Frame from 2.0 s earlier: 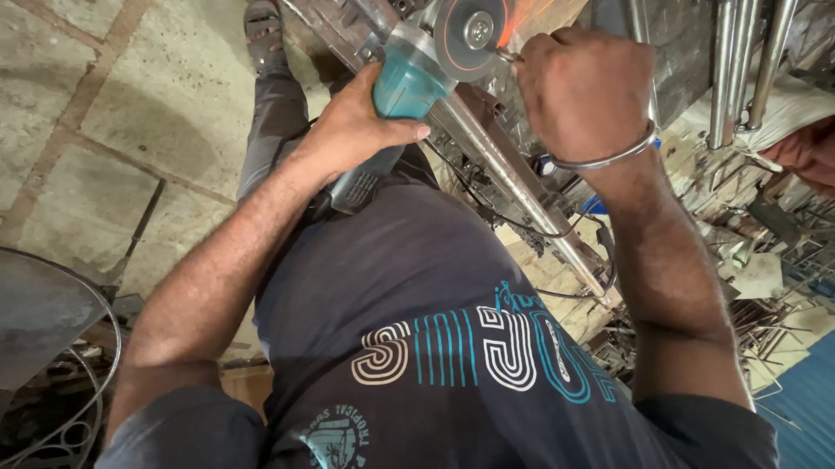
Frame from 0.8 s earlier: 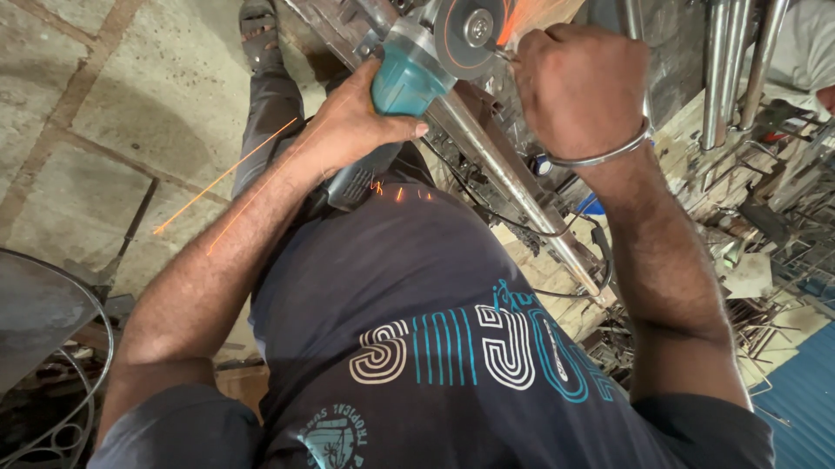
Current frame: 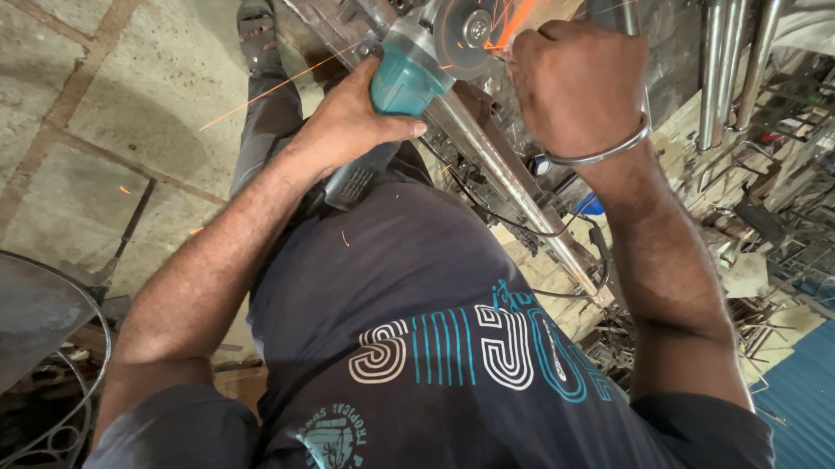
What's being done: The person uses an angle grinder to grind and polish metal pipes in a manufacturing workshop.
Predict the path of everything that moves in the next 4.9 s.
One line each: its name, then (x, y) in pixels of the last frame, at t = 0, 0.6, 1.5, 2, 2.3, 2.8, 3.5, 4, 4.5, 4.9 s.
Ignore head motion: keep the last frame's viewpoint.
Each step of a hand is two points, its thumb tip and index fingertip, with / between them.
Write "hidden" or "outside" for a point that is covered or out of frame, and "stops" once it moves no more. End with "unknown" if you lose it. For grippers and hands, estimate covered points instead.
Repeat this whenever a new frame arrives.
metal drill bit: (505, 56) (503, 56) (506, 55) (506, 88) (559, 148) (569, 150) (536, 81) (521, 65) (514, 60) (512, 59)
left hand: (421, 131)/(392, 65) (422, 133)/(403, 73) (422, 131)/(399, 63) (421, 128)/(397, 67) (414, 123)/(392, 63) (412, 115)/(389, 58) (419, 123)/(399, 62) (422, 127)/(405, 70) stops
right hand: (523, 63)/(535, 67) (520, 66)/(535, 71) (531, 63)/(533, 69) (507, 92)/(511, 91) (572, 161)/(554, 142) (582, 158)/(559, 144) (529, 85)/(541, 82) (533, 77)/(543, 75) (528, 66)/(541, 72) (532, 67)/(544, 75)

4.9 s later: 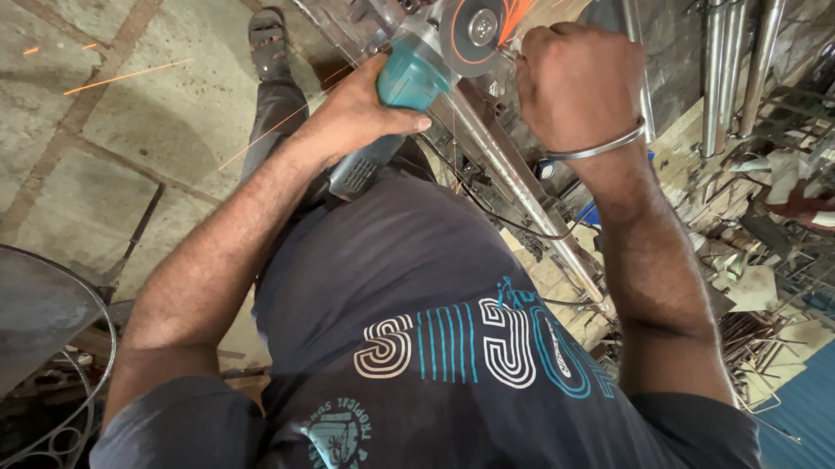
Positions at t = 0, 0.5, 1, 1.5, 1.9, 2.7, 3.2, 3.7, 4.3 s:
metal drill bit: (510, 53) (512, 54) (509, 51) (509, 52) (509, 52) (570, 155) (543, 155) (543, 79) (541, 75)
left hand: (424, 125)/(409, 66) (426, 125)/(402, 62) (425, 123)/(401, 64) (426, 126)/(401, 59) (426, 126)/(403, 66) (421, 120)/(408, 66) (424, 119)/(397, 54) (427, 121)/(404, 50) (430, 132)/(389, 54)
right hand: (531, 62)/(542, 69) (537, 58)/(539, 62) (527, 58)/(542, 68) (532, 61)/(540, 66) (532, 57)/(538, 61) (587, 157)/(561, 148) (561, 163)/(540, 150) (551, 91)/(554, 86) (543, 82)/(551, 85)

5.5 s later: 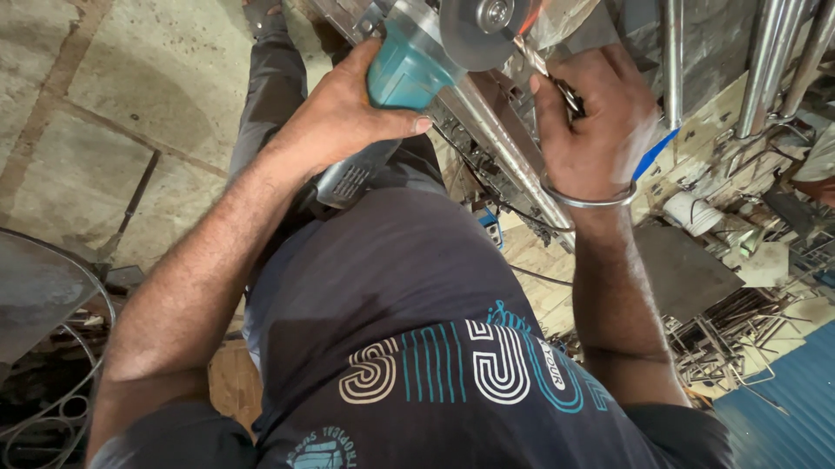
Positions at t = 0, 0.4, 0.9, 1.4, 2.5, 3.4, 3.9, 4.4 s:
metal drill bit: (547, 73) (544, 80) (541, 77) (540, 76) (534, 68) (527, 68) (537, 126) (533, 132)
right hand: (542, 77)/(555, 80) (543, 85)/(555, 83) (545, 76)/(551, 73) (546, 81)/(553, 85) (544, 83)/(548, 84) (533, 84)/(542, 86) (560, 143)/(544, 131) (555, 149)/(530, 131)

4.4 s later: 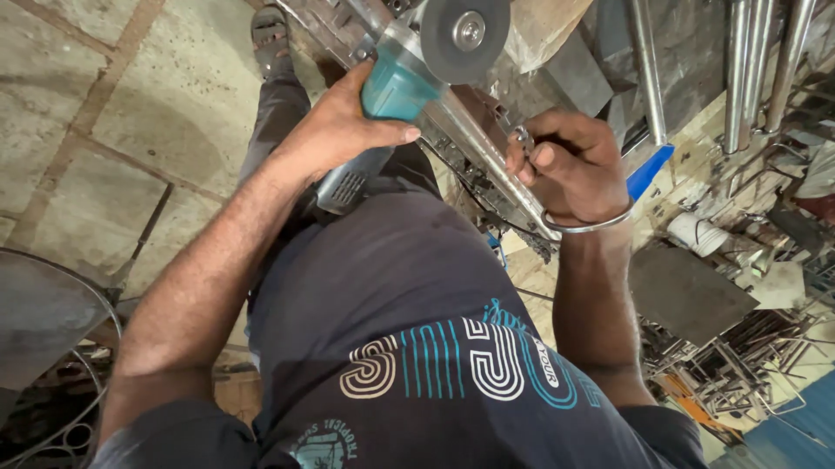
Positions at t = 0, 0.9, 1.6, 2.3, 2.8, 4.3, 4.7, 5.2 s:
metal drill bit: (524, 139) (529, 85) (522, 84) (521, 84) (520, 86) (535, 147) (539, 138) (542, 140)
right hand: (546, 155)/(521, 139) (532, 93)/(543, 95) (529, 89)/(532, 93) (526, 93)/(534, 95) (524, 94)/(535, 95) (554, 153)/(526, 143) (558, 157)/(537, 134) (563, 153)/(541, 141)

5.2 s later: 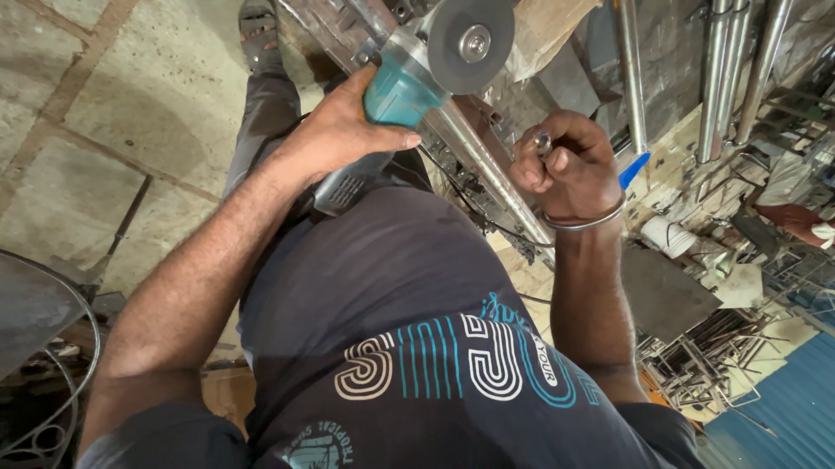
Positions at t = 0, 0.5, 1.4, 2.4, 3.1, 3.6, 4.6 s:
metal drill bit: (543, 145) (538, 92) (530, 83) (525, 85) (523, 83) (517, 85) (512, 88)
right hand: (563, 158)/(541, 146) (547, 107)/(549, 109) (536, 94)/(539, 100) (530, 89)/(534, 98) (530, 87)/(534, 100) (522, 92)/(527, 99) (521, 99)/(527, 106)

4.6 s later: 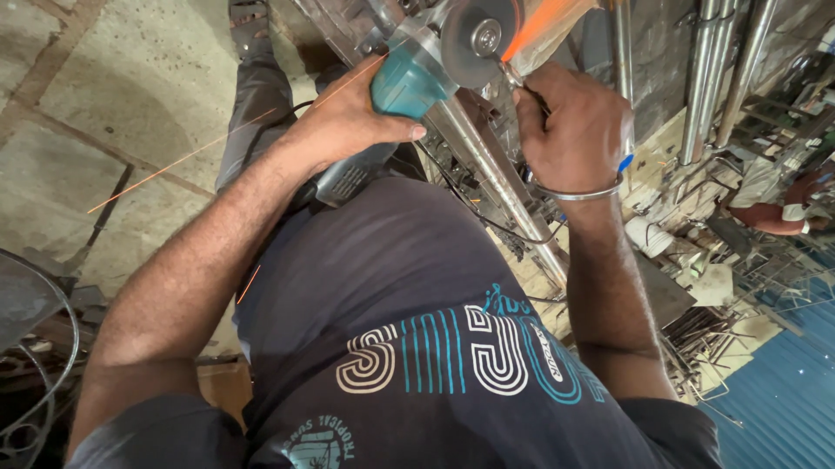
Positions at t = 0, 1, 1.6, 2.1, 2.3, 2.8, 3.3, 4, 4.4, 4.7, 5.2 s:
metal drill bit: (517, 81) (521, 81) (539, 150) (518, 180) (521, 187) (530, 194) (534, 86) (521, 81) (517, 78) stops
right hand: (525, 93)/(531, 100) (525, 90)/(533, 98) (562, 161)/(530, 148) (537, 180)/(509, 172) (538, 187)/(511, 176) (547, 194)/(524, 177) (535, 92)/(542, 82) (525, 88)/(529, 91) (520, 85)/(528, 85) stops

